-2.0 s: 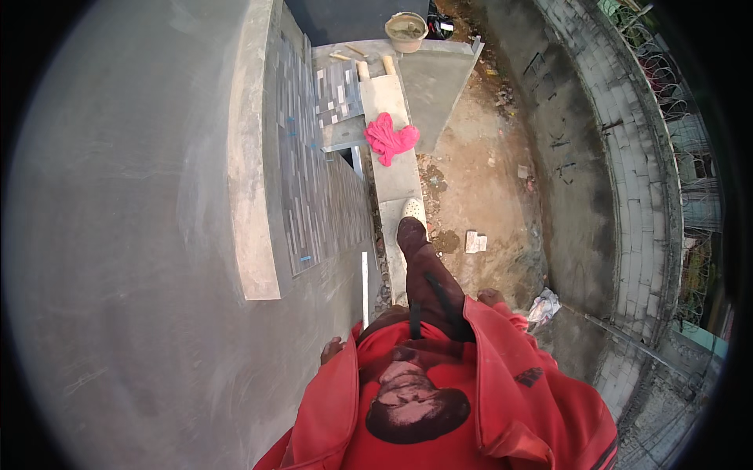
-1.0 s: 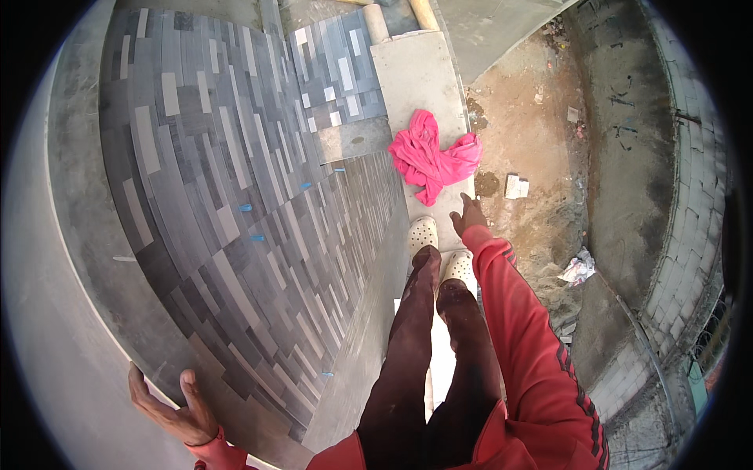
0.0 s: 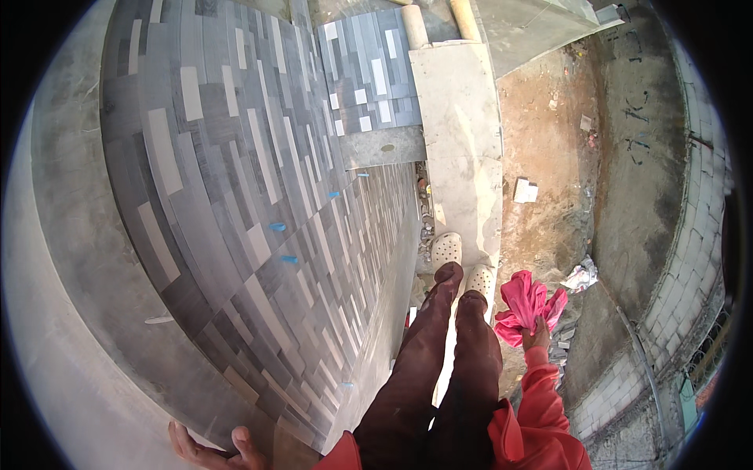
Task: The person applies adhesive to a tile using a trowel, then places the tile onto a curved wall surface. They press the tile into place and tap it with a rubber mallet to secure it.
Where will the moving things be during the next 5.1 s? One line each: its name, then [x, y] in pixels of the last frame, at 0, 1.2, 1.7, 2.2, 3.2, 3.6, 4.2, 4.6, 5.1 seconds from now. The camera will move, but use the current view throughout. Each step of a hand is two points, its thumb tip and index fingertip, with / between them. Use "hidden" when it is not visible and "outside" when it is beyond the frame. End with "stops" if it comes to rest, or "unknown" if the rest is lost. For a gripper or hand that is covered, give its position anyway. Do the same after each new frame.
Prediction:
pink cloth: [528, 308] [472, 205] [472, 205] [472, 205] hidden hidden hidden hidden hidden
square grey striped tile with beige back: [368, 73] [368, 73] [368, 73] [368, 73] [364, 70] [356, 72] [353, 65] [343, 54] [410, 24]
left hand: [239, 436]/[179, 424] [188, 351]/[128, 347] [68, 287]/[37, 284] [138, 98]/[125, 106] [356, 78]/[361, 89] [355, 72]/[358, 84] [348, 76]/[356, 88] [339, 62]/[348, 73] [336, 15]/[330, 12]
right hand: [524, 330]/[538, 315] [555, 222]/[559, 213] [476, 0]/[480, 3] outside [351, 4]/[349, 1] [345, 9]/[350, 4] [336, 5]/[344, 3] outside outside

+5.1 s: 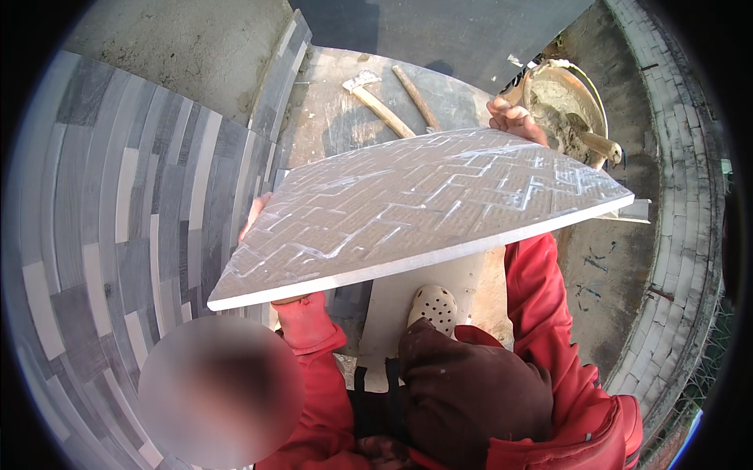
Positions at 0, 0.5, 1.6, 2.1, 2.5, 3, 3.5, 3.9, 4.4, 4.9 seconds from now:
square grey striped tile with beige back: [412, 206] [444, 231] [439, 209] [441, 203] [441, 203] [441, 203] [441, 203] [441, 203] [441, 203] [438, 210]
trowel with wooden handle: [585, 134] [585, 134] [585, 134] [602, 131] [606, 109] [590, 134] [569, 133] [571, 143] [579, 138] [563, 156]
left hand: [267, 234]/[263, 200] [379, 240]/[374, 201] [395, 207]/[393, 190] [574, 166]/[576, 143] [565, 154]/[564, 127] [549, 142]/[555, 118] [549, 143]/[553, 121] [547, 143]/[554, 124] [542, 138]/[553, 120] [388, 148]/[372, 139]
right hand: [530, 122]/[510, 110] [546, 222]/[547, 195] [578, 175]/[582, 153] [638, 153]/[637, 147] [633, 126]/[635, 128] [608, 124]/[613, 124] [589, 128]/[593, 125] [592, 136]/[593, 142] [610, 133]/[608, 148] [603, 175]/[595, 186]

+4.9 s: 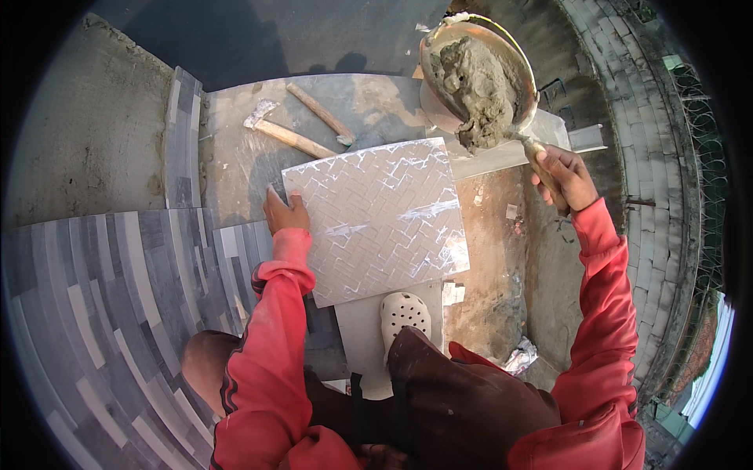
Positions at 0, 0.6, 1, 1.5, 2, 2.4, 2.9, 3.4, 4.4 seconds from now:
trowel with wooden handle: [497, 125] [395, 250] [385, 287] [366, 281] [355, 277] [379, 271] [386, 253] [382, 280] [419, 263]
left hand: [291, 192]/[274, 186] [274, 211]/[283, 210] [265, 224]/[275, 219] [265, 226]/[275, 220] [269, 227]/[275, 220] [273, 225]/[282, 221] [276, 222]/[284, 218] [269, 223]/[277, 220] [285, 212]/[293, 207]
right hand: [540, 152]/[534, 167] [420, 309]/[428, 287] [423, 316]/[422, 327] [398, 311]/[418, 299] [385, 305]/[405, 293] [409, 304]/[435, 294] [416, 275]/[439, 269] [421, 315]/[436, 304] [453, 282]/[448, 301]

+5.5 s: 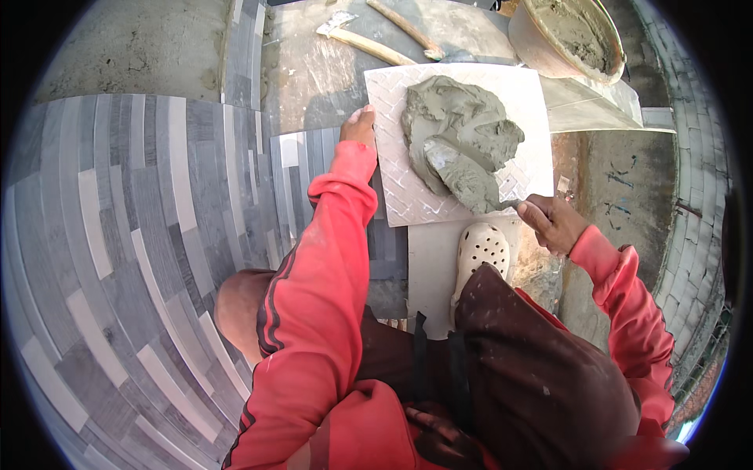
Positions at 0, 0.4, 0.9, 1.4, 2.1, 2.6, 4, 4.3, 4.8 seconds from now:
square grey striped tile with beige back: [460, 145] [460, 146] [456, 144] [457, 142] [457, 144] [458, 144] [468, 139] [475, 132] [475, 132]
trowel with wooden handle: [478, 189] [515, 154] [481, 143] [477, 132] [471, 144] [518, 116] [576, 192] [665, 69] hidden
left hand: [366, 107]/[371, 107] [364, 107]/[376, 109] [361, 111]/[367, 109] [359, 114]/[363, 109] [360, 114]/[361, 110] [368, 109]/[370, 107] [387, 101]/[392, 101] [394, 76]/[391, 73] [617, 51]/[606, 30]
right hand: [523, 205]/[533, 226] [557, 186]/[567, 171] [506, 165]/[521, 155] [515, 155]/[521, 187] [500, 162]/[519, 154] [547, 153]/[562, 154] [614, 207]/[615, 235] [680, 108]/[685, 108] unknown

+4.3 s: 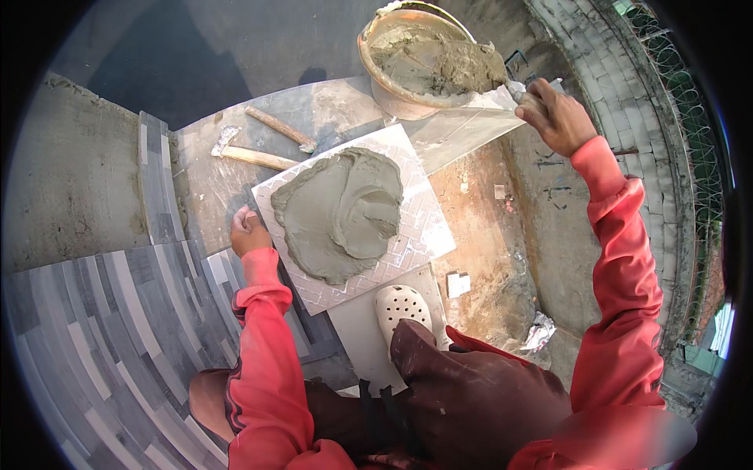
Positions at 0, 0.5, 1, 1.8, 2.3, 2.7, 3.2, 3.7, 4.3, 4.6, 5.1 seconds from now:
square grey striped tile with beige back: [354, 217] [354, 217] [354, 217] [354, 217] [338, 225] [339, 228] [341, 224] [335, 231] [344, 226] [341, 232] [339, 233]
trowel with wooden handle: [485, 70] outside [420, 40] [445, 56] [355, 179] [344, 221] [303, 282] [301, 264] [285, 278] [275, 258] [319, 310]
left hand: [247, 213]/[247, 208] [423, 90]/[413, 68] [410, 106]/[404, 78] [305, 141]/[316, 113] [241, 239]/[248, 232] [244, 240]/[249, 232] [242, 248]/[244, 239] [233, 259]/[239, 252] [242, 256]/[245, 245] [242, 264]/[245, 250] [240, 270]/[243, 256]
right hand: [515, 106]/[527, 97] outside/[443, 2] [445, 48]/[445, 47] [483, 63]/[484, 73] [418, 214]/[414, 190] [385, 275]/[387, 257] [316, 305]/[332, 311] [340, 286]/[349, 268] [301, 280]/[325, 272] [291, 254]/[316, 260] [340, 308]/[358, 304]

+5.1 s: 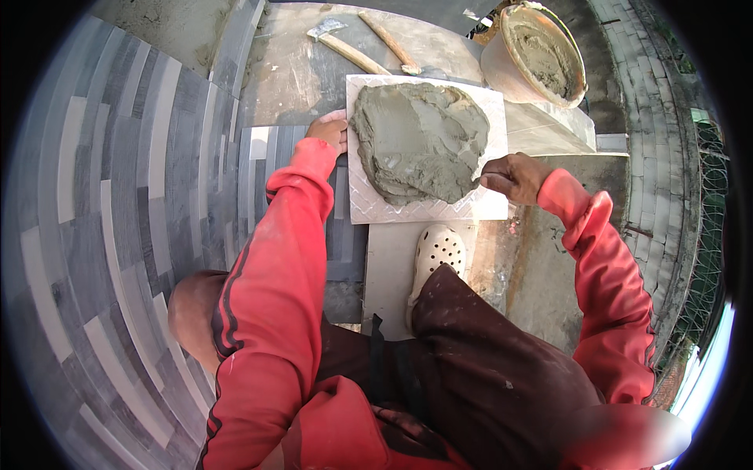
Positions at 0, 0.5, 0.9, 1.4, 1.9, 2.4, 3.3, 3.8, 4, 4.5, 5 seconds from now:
square grey striped tile with beige back: [427, 150] [424, 154] [414, 152] [409, 154] [421, 153] [437, 155] [441, 153] [438, 150] [436, 153] stops
trowel with wooden handle: [449, 179] [449, 152] [405, 130] [420, 191] [453, 187] [510, 186] [519, 171] [513, 140] [505, 145] [508, 115] [515, 195]
left hand: [345, 120]/[350, 112] [342, 126]/[349, 116] [329, 129]/[337, 118] [332, 132]/[339, 122] [343, 129]/[349, 121] [357, 128]/[360, 120] [359, 124]/[363, 118] [355, 121]/[359, 117] [356, 123]/[361, 119] stops
right hand: [484, 180]/[492, 188] [494, 160]/[499, 160] [427, 135]/[450, 134] [456, 196]/[464, 212] [485, 215]/[496, 206] [534, 205]/[538, 213] [542, 191]/[536, 208] [538, 158]/[526, 176] [528, 164]/[524, 182] [538, 122]/[540, 135] [546, 198]/[550, 206]

